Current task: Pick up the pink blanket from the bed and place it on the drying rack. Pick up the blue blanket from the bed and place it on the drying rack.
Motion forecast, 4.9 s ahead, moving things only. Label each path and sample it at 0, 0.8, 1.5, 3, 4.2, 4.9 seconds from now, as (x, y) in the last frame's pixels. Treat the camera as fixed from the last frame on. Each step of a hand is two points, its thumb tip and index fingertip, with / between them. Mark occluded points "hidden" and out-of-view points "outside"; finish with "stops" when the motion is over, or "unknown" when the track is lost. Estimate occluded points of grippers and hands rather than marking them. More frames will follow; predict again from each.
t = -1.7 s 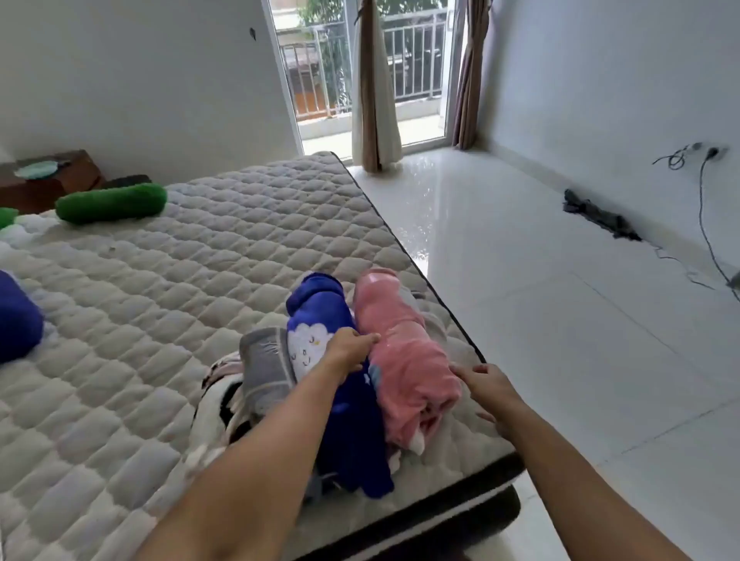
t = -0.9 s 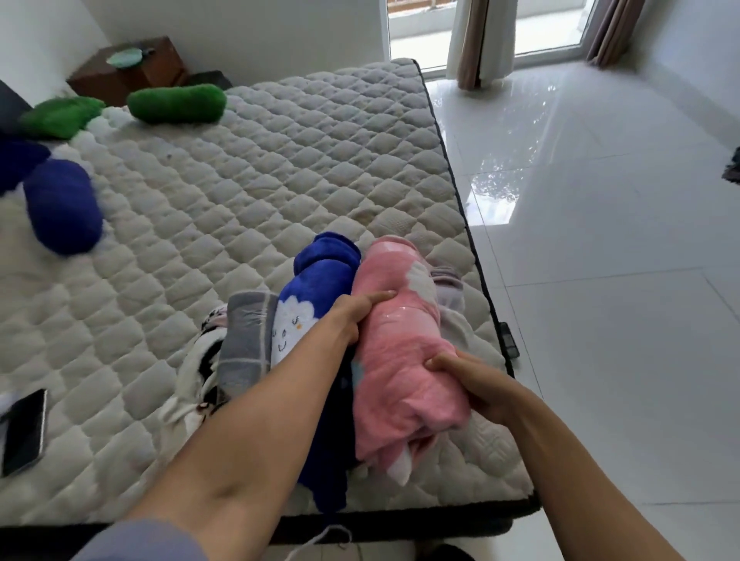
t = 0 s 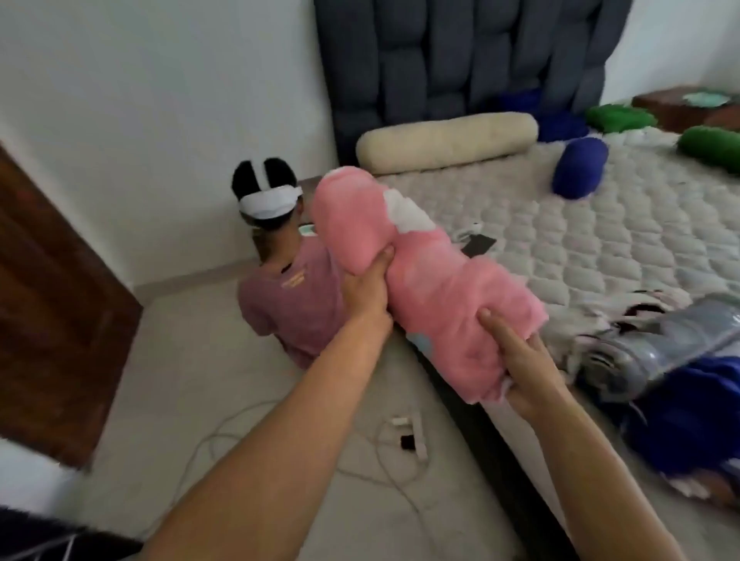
pink rolled blanket: (425, 281) outside outside hidden hidden hidden
blue rolled blanket with cloud print: (694, 414) (694, 414) (694, 414) (694, 414) (728, 406) outside
left hand: (398, 243)/(367, 249) outside outside (397, 361)/(389, 361) outside outside
right hand: (480, 311)/(485, 305) outside outside (525, 435)/(525, 429) outside outside

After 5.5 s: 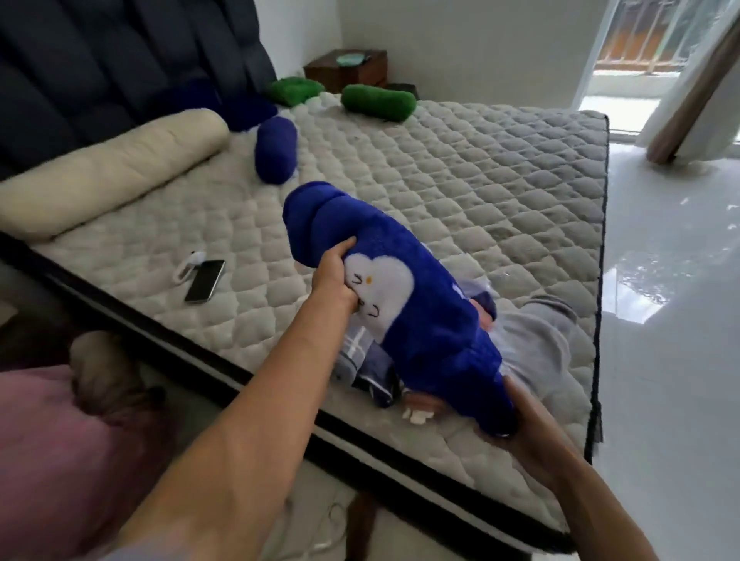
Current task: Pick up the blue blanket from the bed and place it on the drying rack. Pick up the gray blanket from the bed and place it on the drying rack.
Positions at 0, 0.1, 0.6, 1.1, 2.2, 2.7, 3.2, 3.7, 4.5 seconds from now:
blue rolled blanket with cloud print: (405, 303) (374, 334) outside hidden hidden hidden hidden hidden hidden
left hand: (363, 241)/(364, 243) (324, 271)/(321, 275) outside unknown
right hand: (498, 378)/(482, 374) (472, 400)/(463, 393) outside unknown

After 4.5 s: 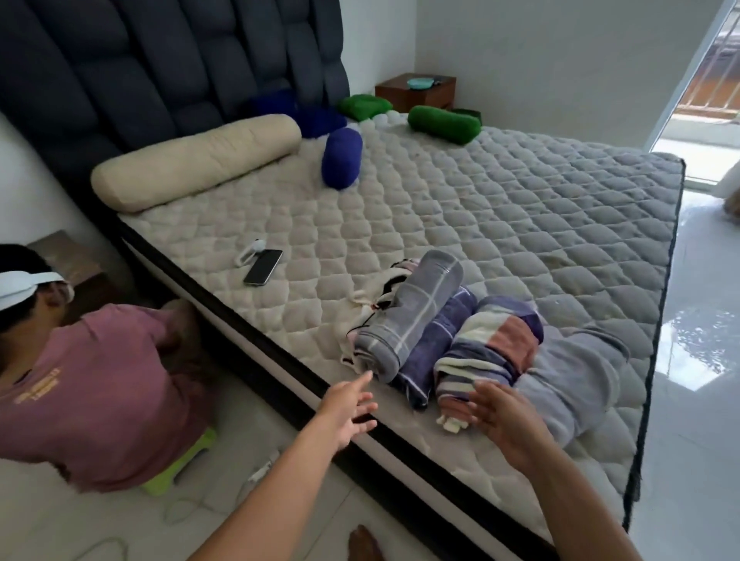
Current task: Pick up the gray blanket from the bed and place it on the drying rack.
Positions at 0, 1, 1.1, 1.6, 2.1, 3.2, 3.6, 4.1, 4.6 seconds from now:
gray checked rolled blanket: (409, 312) (405, 309) (409, 310) (394, 334) outside hidden hidden hidden hidden
left hand: (373, 375)/(372, 384) (369, 327)/(365, 348) (369, 326)/(363, 350) (333, 353)/(326, 372) outside unknown
right hand: (474, 387)/(463, 387) (429, 251)/(434, 262) (438, 247)/(439, 263) (434, 271)/(429, 281) (206, 500)/(183, 553) unknown

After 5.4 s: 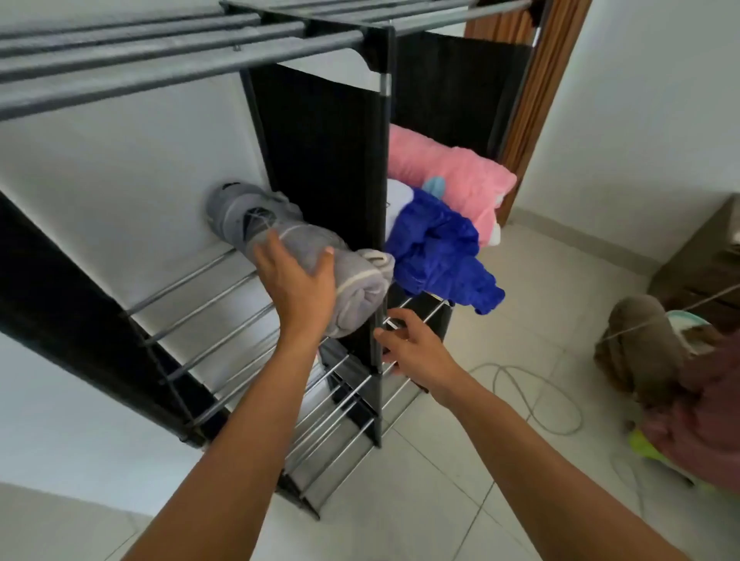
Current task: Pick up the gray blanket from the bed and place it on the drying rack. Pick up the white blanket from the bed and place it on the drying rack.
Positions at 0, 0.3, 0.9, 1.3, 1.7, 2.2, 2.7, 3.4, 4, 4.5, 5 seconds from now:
off-white rolled blanket: hidden hidden hidden hidden hidden hidden hidden outside (706, 510) (347, 334) (233, 313)
left hand: (324, 247)/(277, 231) (569, 389)/(550, 361) unknown
right hand: (375, 328)/(381, 314) (566, 470)/(562, 456) unknown

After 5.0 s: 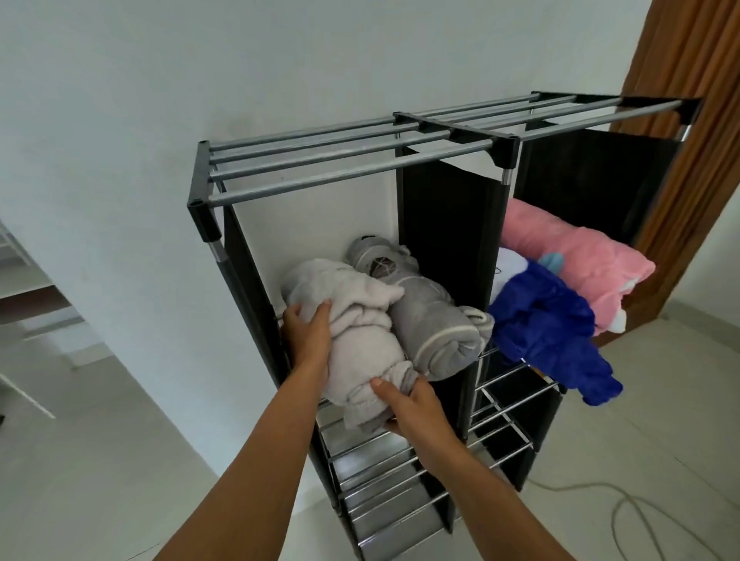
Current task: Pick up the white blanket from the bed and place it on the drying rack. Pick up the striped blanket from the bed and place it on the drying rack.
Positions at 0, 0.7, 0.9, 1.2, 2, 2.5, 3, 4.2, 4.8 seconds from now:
off-white rolled blanket: (350, 335) (345, 321) (350, 321) (338, 323) stops
left hand: (329, 298)/(301, 301) (329, 306)/(320, 295) (340, 311)/(328, 297) (485, 380)/(485, 364) unknown
right hand: (372, 381)/(377, 372) (359, 377)/(374, 357) (369, 384)/(381, 365) (475, 481)/(470, 471) unknown

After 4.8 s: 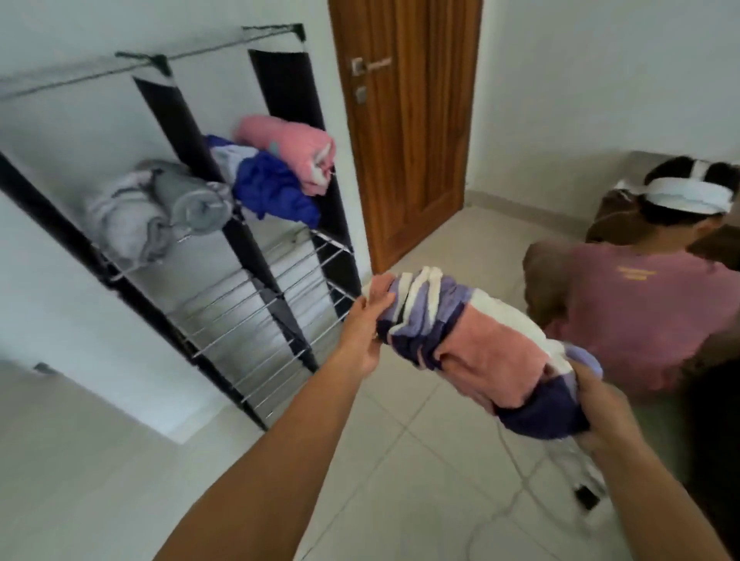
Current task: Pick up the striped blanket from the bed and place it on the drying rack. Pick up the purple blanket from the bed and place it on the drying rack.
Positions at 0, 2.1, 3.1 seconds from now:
multicolor striped rolled blanket: (483, 349) (325, 212) (355, 232)
left hand: (397, 296)/(392, 289) (328, 240)/(316, 233) (509, 376)/(502, 382)
right hand: (558, 359)/(550, 368) (334, 250)/(342, 245) (624, 470)/(614, 469)

